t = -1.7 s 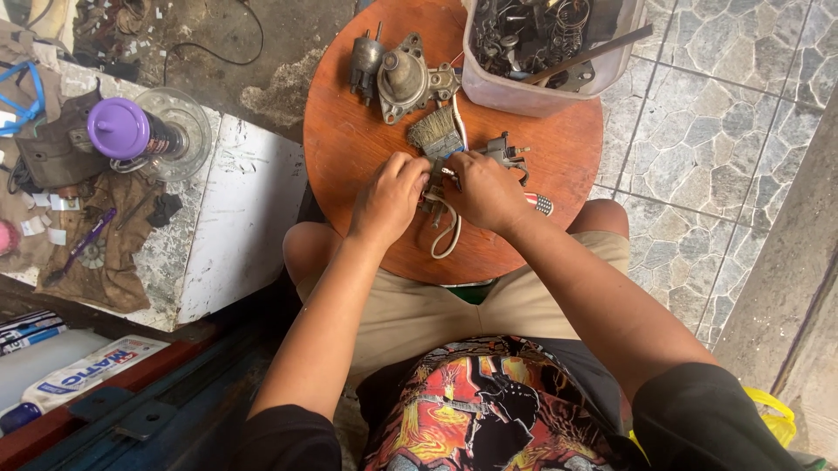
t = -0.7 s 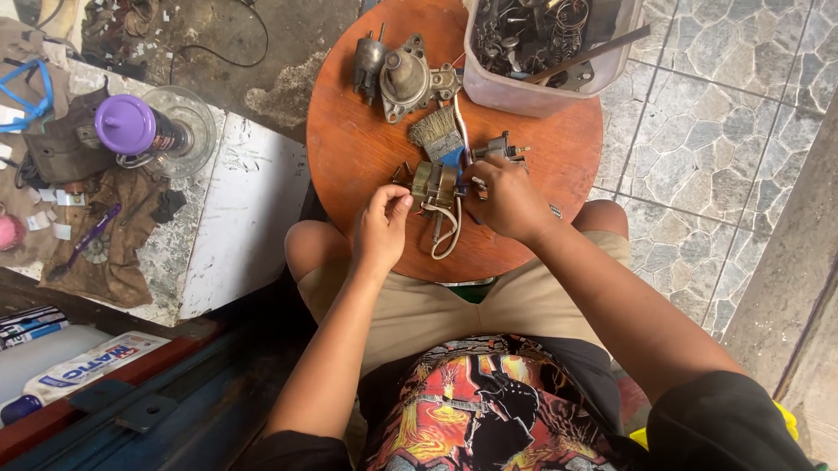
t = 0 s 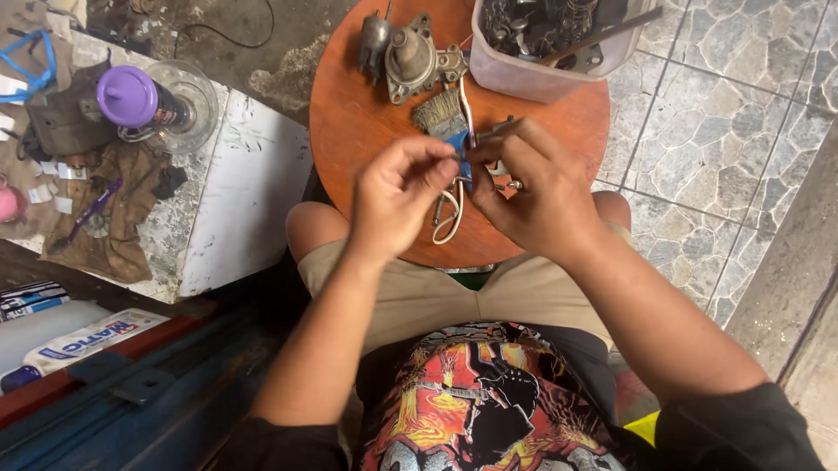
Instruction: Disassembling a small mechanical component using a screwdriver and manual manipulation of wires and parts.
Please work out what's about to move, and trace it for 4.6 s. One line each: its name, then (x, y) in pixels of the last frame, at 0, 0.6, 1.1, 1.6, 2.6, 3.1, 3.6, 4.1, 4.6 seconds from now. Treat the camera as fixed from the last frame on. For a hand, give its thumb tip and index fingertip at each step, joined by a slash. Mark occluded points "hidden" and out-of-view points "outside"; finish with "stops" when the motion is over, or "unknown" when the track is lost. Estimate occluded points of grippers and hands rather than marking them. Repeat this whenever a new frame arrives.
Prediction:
screwdriver with flag-patterned handle: (504, 179) (514, 197) (522, 218) (523, 222) (527, 222) (521, 219) (524, 207) (527, 200) (519, 186)
thin dark bolt: (462, 157) (447, 171) (460, 196) (462, 198) (464, 193) (461, 185) (455, 178) (475, 175) (459, 170)
left hand: (458, 162)/(453, 145) (445, 186)/(442, 169) (444, 203)/(439, 194) (450, 206)/(442, 195) (449, 191)/(454, 171) (448, 189)/(455, 171) (456, 185)/(456, 158) (473, 194)/(459, 153) (455, 177)/(445, 173)
right hand: (477, 157)/(471, 159) (457, 176)/(463, 167) (462, 217)/(470, 187) (453, 206)/(457, 170) (475, 192)/(471, 189) (470, 187)/(463, 180) (466, 175)/(458, 172) (476, 171)/(474, 180) (457, 172)/(462, 172)

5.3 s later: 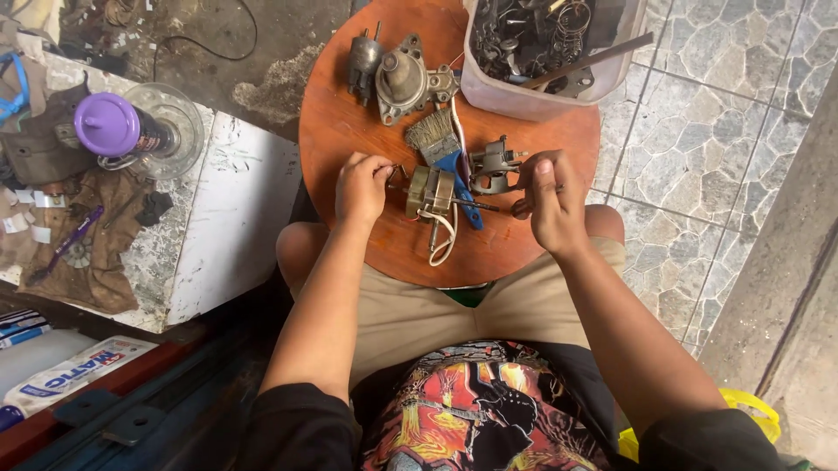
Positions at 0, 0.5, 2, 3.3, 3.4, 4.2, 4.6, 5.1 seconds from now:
small electric motor with white wires: (431, 192) (453, 197) (455, 217) (423, 203) (422, 200) (430, 210) stops
screwdriver with flag-patterned handle: (521, 207) (516, 198) (497, 199) (501, 207) (503, 207) (503, 220) (503, 220) (493, 216)
left hand: (388, 170)/(389, 166) (467, 212)/(422, 165) (437, 233)/(422, 183) (441, 210)/(398, 181) (435, 204)/(400, 176) (441, 214)/(418, 179) stops
right hand: (553, 162)/(526, 169) (510, 196)/(508, 188) (456, 233)/(460, 178) (498, 226)/(492, 197) (494, 223)/(488, 200) (505, 226)/(500, 213) (504, 222)/(501, 214) (500, 219)/(508, 232)

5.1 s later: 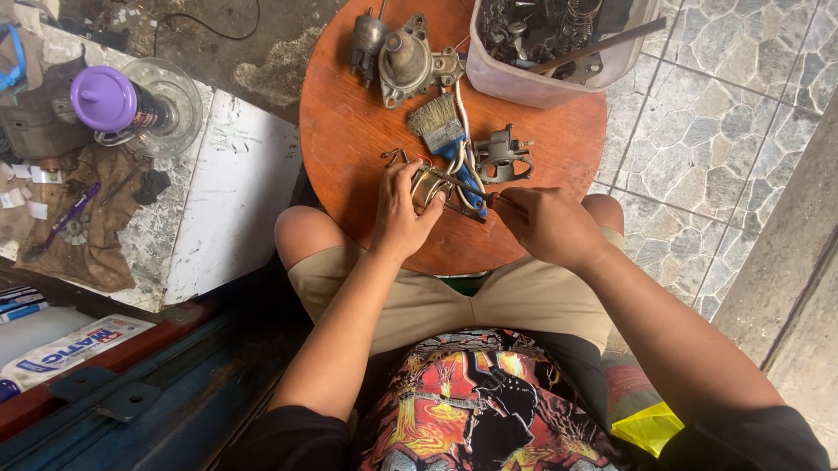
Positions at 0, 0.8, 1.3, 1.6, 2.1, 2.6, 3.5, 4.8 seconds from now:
screwdriver with flag-patterned handle: (496, 200) (497, 189) (488, 187) (487, 187) (576, 204) (568, 204) (566, 197) (570, 203)
left hand: (440, 198)/(421, 163) (453, 203)/(426, 166) (424, 181)/(427, 173) stops
right hand: (503, 203)/(511, 217) (498, 200)/(508, 189) (494, 190)/(503, 190) (490, 191)/(500, 190) (476, 192)/(486, 187) (471, 186)/(482, 192) (466, 185)/(476, 184) (464, 189)/(471, 183)

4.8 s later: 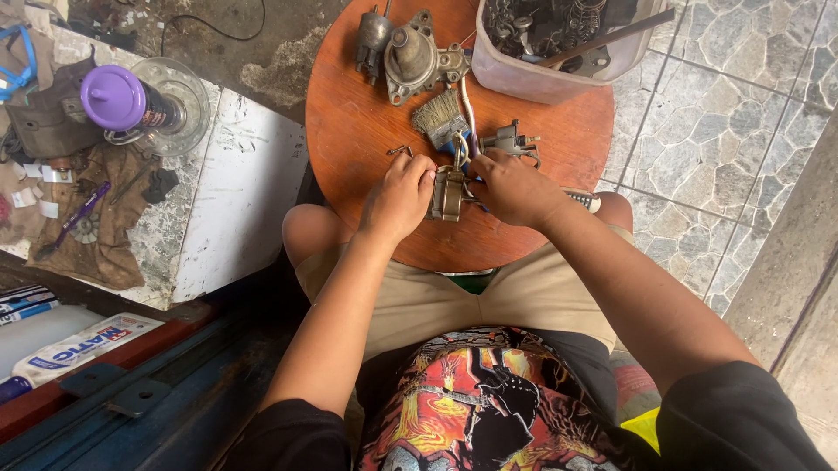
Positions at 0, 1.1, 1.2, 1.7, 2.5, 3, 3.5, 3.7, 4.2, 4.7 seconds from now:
screwdriver with flag-patterned handle: (579, 199) (573, 197) (572, 199) (574, 200) (467, 164) (584, 206) (574, 200) stops
right hand: (472, 186)/(478, 179) (477, 186)/(483, 175) (473, 190)/(480, 177) (473, 184)/(478, 177) (468, 174)/(473, 162) (484, 184)/(482, 182) stops

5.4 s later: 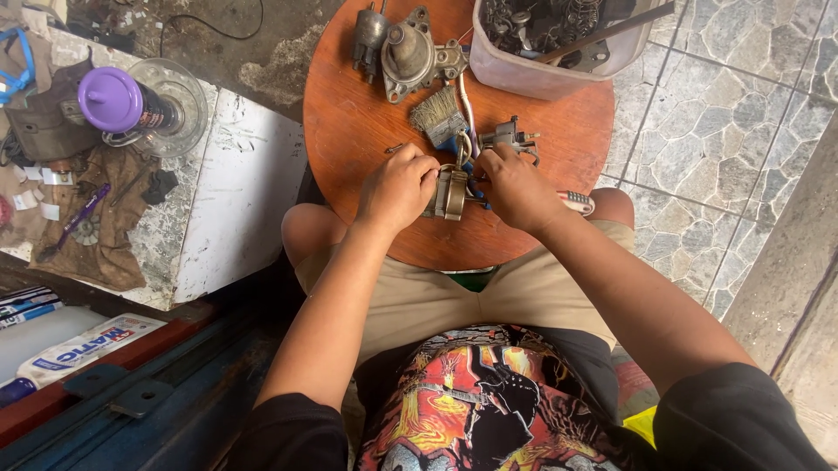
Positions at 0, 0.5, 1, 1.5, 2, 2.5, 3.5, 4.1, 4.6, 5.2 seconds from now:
screwdriver with flag-patterned handle: (571, 200) (538, 187) (548, 187) (501, 174) (547, 239) (549, 251) (552, 233) (548, 239) (550, 241) (539, 228)
thin dark bolt: hidden hidden hidden hidden (478, 211) (487, 223) (491, 212) (481, 215) (475, 221) (466, 196)
left hand: (433, 174)/(436, 174) (422, 168)/(427, 161) (421, 178)/(424, 168) (428, 188)/(428, 177) (462, 215)/(463, 200) (472, 224)/(473, 217) (480, 220)/(479, 205) (470, 215)/(466, 202) (465, 220)/(461, 207) (454, 196)/(455, 190)
right hand: (483, 185)/(484, 175) (459, 177)/(462, 170) (468, 178)/(473, 172) (486, 179)/(486, 174) (494, 209)/(485, 206) (492, 218)/(488, 215) (500, 206)/(502, 223) (485, 211)/(484, 204) (480, 215)/(482, 208) (474, 196)/(468, 199)

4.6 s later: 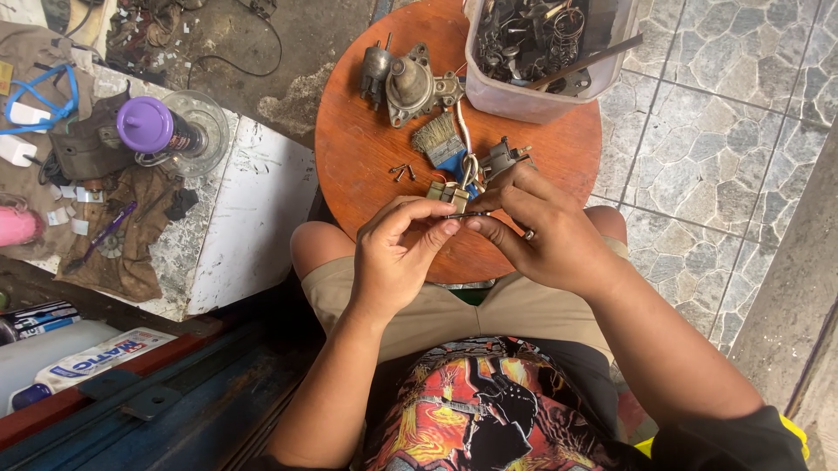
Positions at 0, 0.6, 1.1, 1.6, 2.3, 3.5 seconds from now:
screwdriver with flag-patterned handle: (529, 234) (517, 221) (514, 212) (516, 210) (523, 202) (528, 200)
thin dark bolt: (461, 216) (450, 190) (449, 184) (451, 184) (405, 163) (401, 165)
left hand: (454, 218)/(450, 206) (441, 193)/(441, 187) (439, 193)/(438, 178) (445, 193)/(446, 182) (398, 165)/(396, 162) (431, 207)/(416, 187)
right hand: (467, 213)/(468, 206) (459, 194)/(454, 196) (456, 184)/(457, 182) (456, 186)/(459, 182) (536, 162)/(514, 165) (509, 206)/(510, 193)

